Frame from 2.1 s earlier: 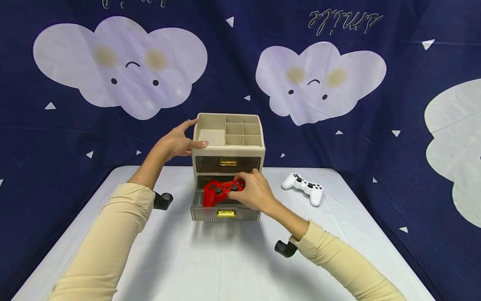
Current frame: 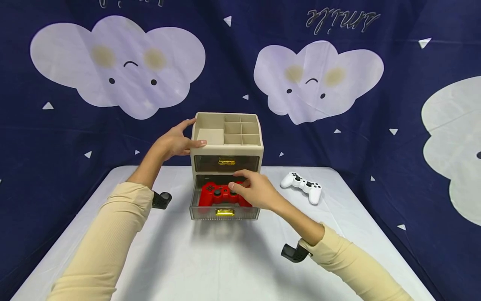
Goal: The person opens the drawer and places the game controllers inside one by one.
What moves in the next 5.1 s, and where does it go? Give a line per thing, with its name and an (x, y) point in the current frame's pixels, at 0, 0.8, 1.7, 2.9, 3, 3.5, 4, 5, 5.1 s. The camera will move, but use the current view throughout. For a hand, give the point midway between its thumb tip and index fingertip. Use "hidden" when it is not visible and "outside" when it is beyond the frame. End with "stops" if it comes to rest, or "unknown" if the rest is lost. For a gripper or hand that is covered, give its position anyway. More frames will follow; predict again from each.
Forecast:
translucent drawer with gold handle: (225, 212) (225, 212) (224, 212) (227, 198) (227, 196) (227, 187) (227, 183) stops
right hand: (231, 182) (224, 228) (226, 220) (228, 203) (228, 201) (228, 191) (228, 188) stops

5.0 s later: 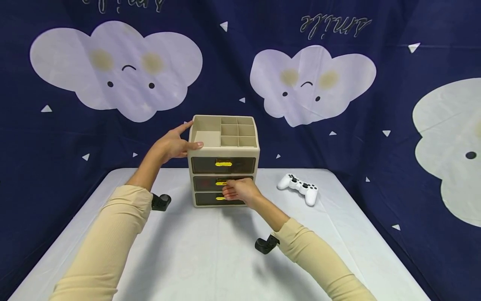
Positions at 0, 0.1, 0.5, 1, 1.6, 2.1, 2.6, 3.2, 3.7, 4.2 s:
translucent drawer with gold handle: (223, 199) (223, 199) (223, 199) (223, 199) (223, 199) (223, 199) (223, 198) (222, 200) (223, 203) (222, 212)
right hand: (224, 186) (224, 186) (224, 186) (224, 185) (226, 189) (227, 202) (225, 202) (226, 204) (225, 207) (226, 217)

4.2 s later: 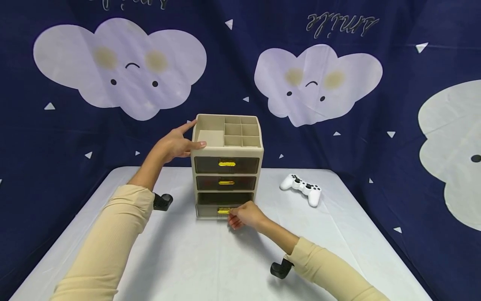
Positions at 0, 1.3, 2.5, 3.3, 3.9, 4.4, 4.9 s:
translucent drawer with gold handle: (225, 212) (224, 225) stops
right hand: (229, 217) (229, 232) (231, 224) (261, 190) (288, 175) (306, 173) (315, 177)

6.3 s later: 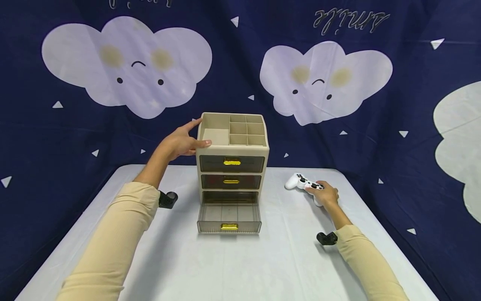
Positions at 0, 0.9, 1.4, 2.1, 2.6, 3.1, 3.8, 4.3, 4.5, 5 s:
white game controller: (307, 185) (307, 185) (306, 183) (299, 178) (287, 185) (270, 193) (241, 196) (231, 198) (230, 200) (229, 204)
right hand: (314, 187) (314, 186) (314, 185) (305, 180) (292, 187) (275, 194) (246, 196) (236, 199) (235, 201) (234, 204)

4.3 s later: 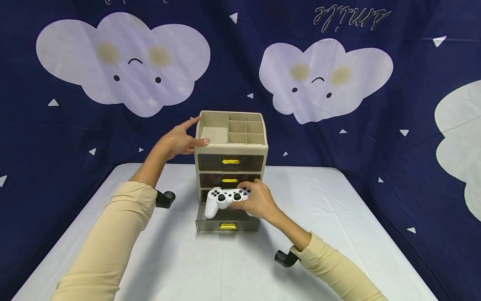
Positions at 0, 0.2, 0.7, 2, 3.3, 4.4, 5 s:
white game controller: (229, 197) (229, 200) (227, 203) (229, 207) (228, 209) (228, 202) (228, 202)
right hand: (235, 198) (234, 201) (233, 203) (233, 208) (233, 204) (232, 235) (233, 224)

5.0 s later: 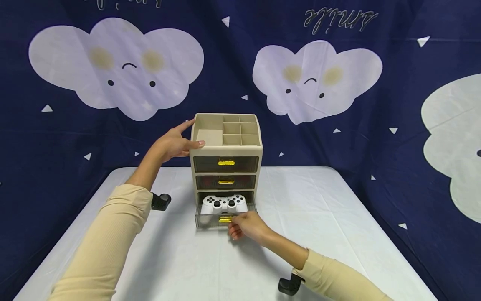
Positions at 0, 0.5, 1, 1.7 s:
translucent drawer with gold handle: (226, 220) (226, 212) (227, 205) (226, 198)
right hand: (230, 225) (229, 217) (229, 208) (229, 201)

